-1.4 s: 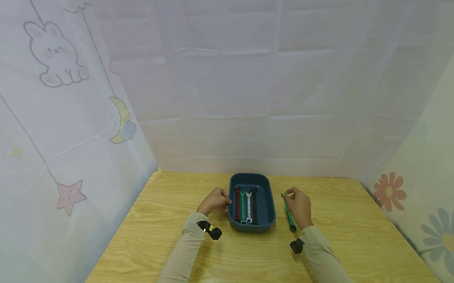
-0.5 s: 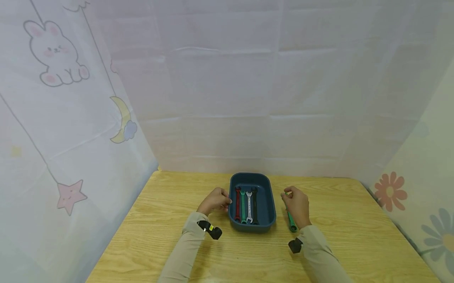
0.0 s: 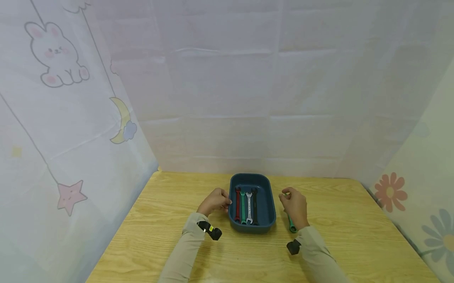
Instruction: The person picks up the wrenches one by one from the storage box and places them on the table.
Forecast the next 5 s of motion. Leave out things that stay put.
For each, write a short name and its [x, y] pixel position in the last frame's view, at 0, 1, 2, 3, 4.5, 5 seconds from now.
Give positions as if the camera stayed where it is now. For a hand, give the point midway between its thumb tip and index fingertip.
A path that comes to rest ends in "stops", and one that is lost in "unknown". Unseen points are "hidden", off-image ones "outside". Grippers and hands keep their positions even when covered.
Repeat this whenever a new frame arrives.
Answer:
right hand: [286, 194] [281, 195] [275, 195] [270, 195] [263, 196] [261, 197]

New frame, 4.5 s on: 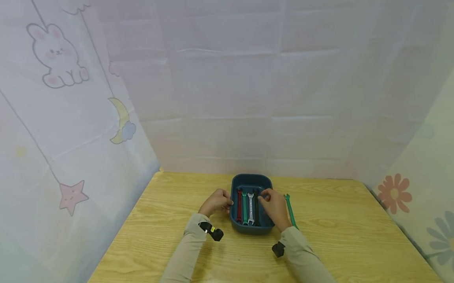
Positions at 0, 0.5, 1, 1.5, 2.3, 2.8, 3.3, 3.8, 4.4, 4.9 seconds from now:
right hand: [265, 197] [263, 198] [262, 199] [261, 200] [262, 203] [262, 204] [262, 205] [261, 207] [264, 207] [266, 207]

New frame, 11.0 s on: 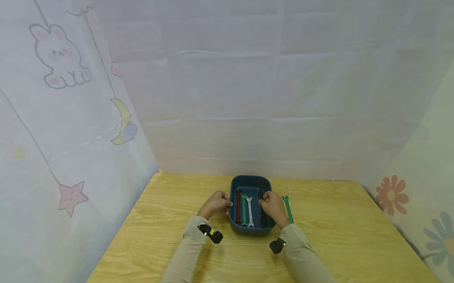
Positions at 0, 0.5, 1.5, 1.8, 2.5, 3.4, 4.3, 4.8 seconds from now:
black combination wrench: [262, 201] [264, 201] [269, 201] [269, 200] [273, 201] [276, 203] [280, 202] [283, 203]
right hand: [268, 203] [268, 201] [272, 200] [273, 201] [277, 201] [280, 202] [285, 203] [287, 203]

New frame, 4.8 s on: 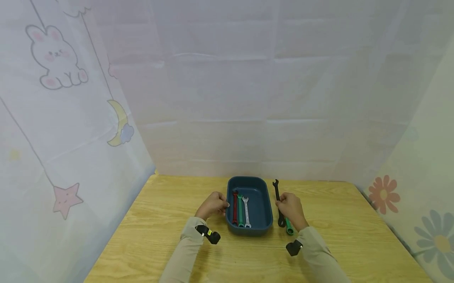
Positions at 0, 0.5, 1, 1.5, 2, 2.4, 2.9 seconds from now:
black combination wrench: [279, 203] [282, 205] [284, 207] [287, 209] [289, 210] stops
right hand: [283, 204] [286, 206] [288, 208] [292, 209] [293, 211] stops

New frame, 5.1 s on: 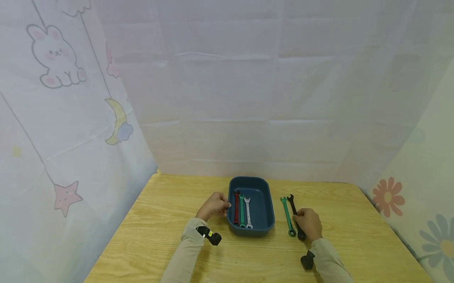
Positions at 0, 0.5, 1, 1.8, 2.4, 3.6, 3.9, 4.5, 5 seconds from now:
right hand: [300, 219] [301, 219] [301, 219] [302, 221] [302, 220] [298, 212] [297, 209] [295, 206] [294, 205]

